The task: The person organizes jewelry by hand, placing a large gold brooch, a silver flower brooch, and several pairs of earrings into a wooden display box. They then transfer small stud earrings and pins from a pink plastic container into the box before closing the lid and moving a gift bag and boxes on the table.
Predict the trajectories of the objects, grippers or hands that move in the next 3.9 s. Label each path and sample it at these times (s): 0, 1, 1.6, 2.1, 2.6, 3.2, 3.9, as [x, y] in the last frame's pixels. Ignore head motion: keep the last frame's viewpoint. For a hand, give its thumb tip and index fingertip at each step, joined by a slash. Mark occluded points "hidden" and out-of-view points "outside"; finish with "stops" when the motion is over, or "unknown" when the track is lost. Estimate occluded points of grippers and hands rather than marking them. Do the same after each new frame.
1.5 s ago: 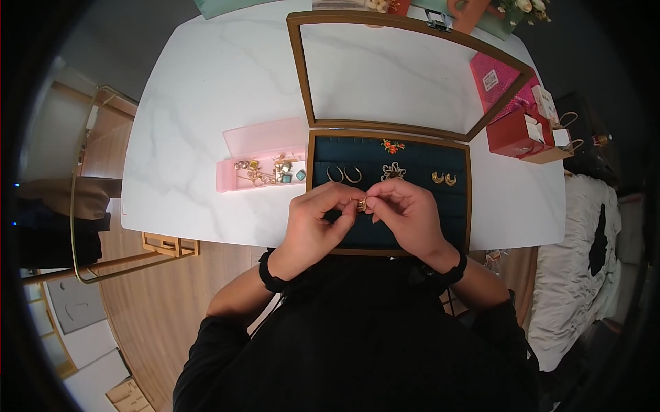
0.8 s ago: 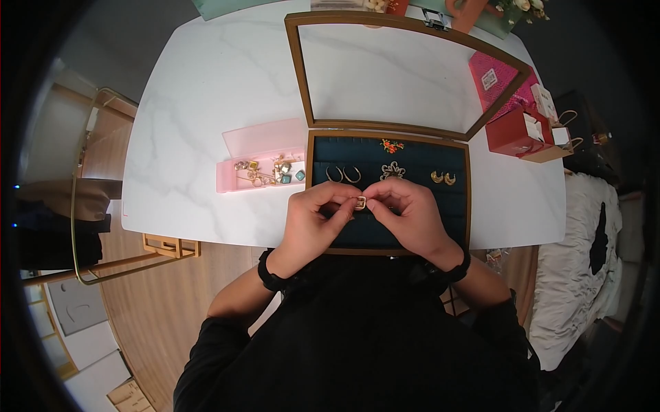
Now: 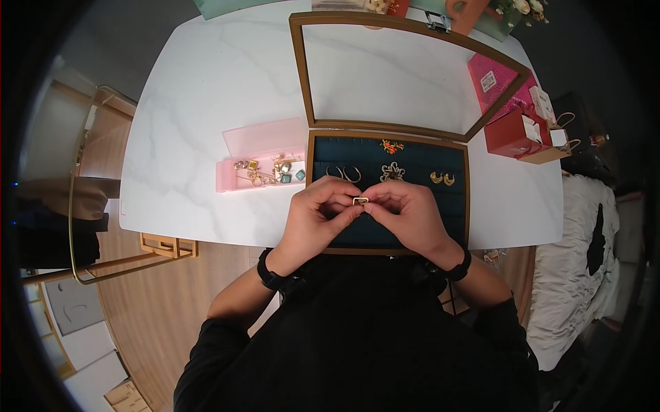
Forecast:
square gold drop earring: [360, 201] [360, 207] [357, 210] [346, 199] stops
left hand: [356, 207]/[357, 191] [356, 212]/[357, 201] [352, 214]/[350, 193] [342, 204]/[337, 184] [332, 209]/[330, 186] stops
right hand: [367, 206]/[363, 197] [370, 207]/[366, 201] [359, 198]/[354, 188] [349, 191]/[343, 178] [344, 191]/[339, 180] [345, 193]/[341, 187] [347, 192]/[341, 187]

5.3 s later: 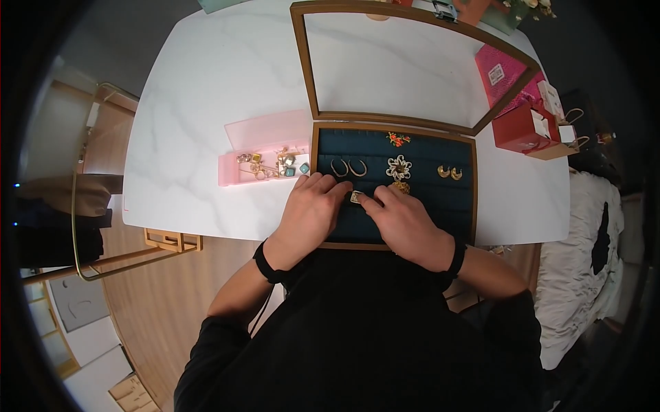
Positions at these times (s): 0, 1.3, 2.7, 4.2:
left hand: [338, 196]/[348, 186] [343, 195]/[349, 184] [345, 190]/[348, 183] [346, 183]/[346, 178]
right hand: [376, 214]/[365, 198] [406, 219]/[406, 209] [403, 224]/[402, 215] [399, 228]/[398, 219]

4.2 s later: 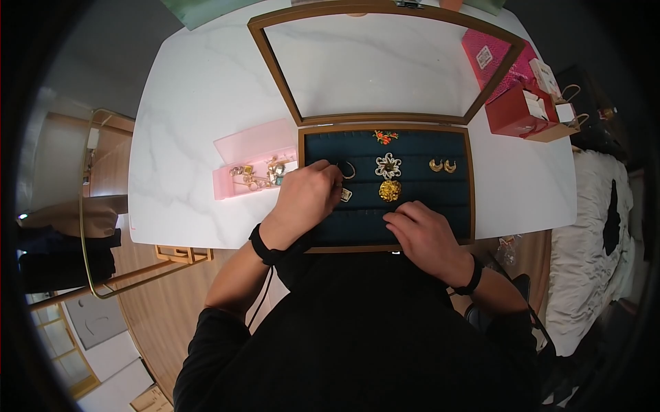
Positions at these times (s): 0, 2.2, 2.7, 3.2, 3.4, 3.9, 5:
square gold drop earring: [345, 195] [332, 194] [331, 197] [329, 198] [326, 200] stops
left hand: [335, 186]/[334, 182] [318, 191]/[321, 185] [316, 196]/[319, 191] [299, 211]/[305, 203] [296, 217]/[300, 210] [305, 216]/[307, 210] [316, 199]/[318, 195]
right hand: [391, 228]/[389, 219] [387, 230]/[386, 222] [388, 231]/[386, 221] [352, 220]/[343, 208] [339, 204]/[327, 195] [333, 206]/[335, 201] [337, 202]/[338, 199]

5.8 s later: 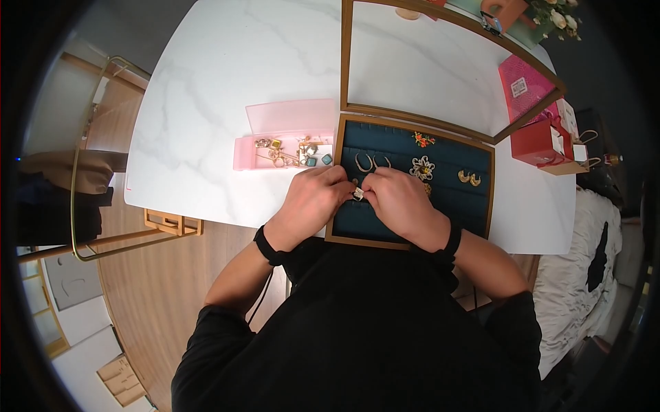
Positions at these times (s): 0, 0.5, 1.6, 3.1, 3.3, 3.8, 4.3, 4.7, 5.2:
square gold drop earring: [275, 143] [275, 143] hidden [282, 130] [275, 127] [369, 159] [474, 208] [467, 223] [459, 238]
left hand: [346, 196]/[349, 191] [349, 197]/[353, 187] [270, 146]/[275, 144] [270, 131]/[274, 127] [266, 127]/[269, 124] [419, 206]/[425, 201] [480, 197]/[484, 195] [466, 215]/[465, 210] [461, 234]/[470, 228]
right hand: [366, 192]/[368, 190] [372, 193]/[372, 190] [424, 231]/[428, 223] [420, 231]/[425, 224] [421, 229]/[426, 221] [432, 194]/[413, 198] [486, 199]/[472, 195] [462, 211]/[457, 206] [458, 237]/[458, 232]

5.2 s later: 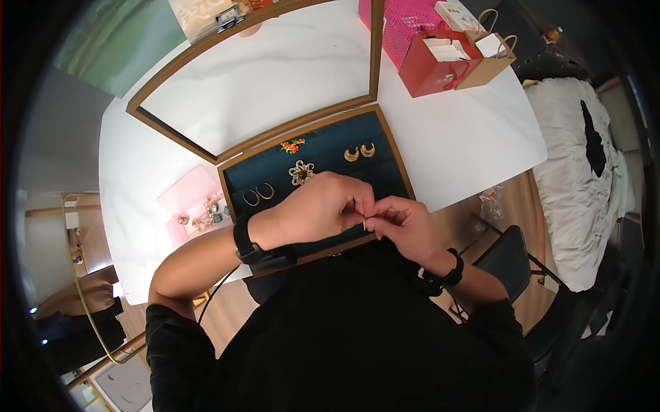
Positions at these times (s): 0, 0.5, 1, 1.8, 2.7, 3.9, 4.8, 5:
square gold drop earring: [365, 224] [358, 219] [379, 176] [386, 178] [386, 179] [386, 181] [378, 182] [376, 182]
left hand: [361, 220]/[367, 210] [352, 217]/[361, 210] [381, 167]/[387, 159] [379, 165]/[389, 161] [381, 173]/[387, 163] [376, 166]/[384, 157] [332, 186]/[336, 174] [320, 199]/[320, 185]
right hand: [367, 222]/[365, 217] [358, 225]/[357, 219] [377, 175]/[381, 171] [388, 177]/[394, 168] [389, 178]/[393, 171] [398, 177]/[400, 170] [385, 182]/[389, 177] [382, 181]/[387, 176]

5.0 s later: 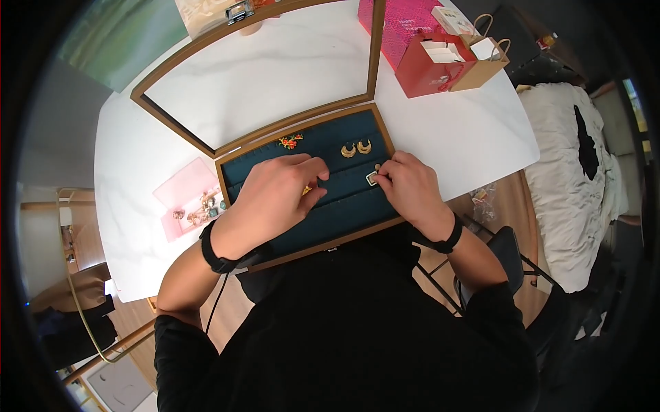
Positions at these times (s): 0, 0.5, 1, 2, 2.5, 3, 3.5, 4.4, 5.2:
left hand: [318, 191]/[319, 178] [266, 220]/[261, 208] [257, 224]/[252, 212] [227, 217]/[221, 208] [245, 223]/[251, 211] [253, 226]/[255, 213] [253, 227]/[256, 210] [247, 228]/[247, 211] [173, 219]/[173, 212]
right hand: [378, 177]/[382, 172] [381, 179]/[382, 174] [376, 183]/[371, 172] [383, 182]/[373, 171] [383, 182]/[368, 172] [380, 181]/[367, 171] [381, 183]/[368, 171] [382, 170]/[379, 161] [314, 226]/[310, 214]

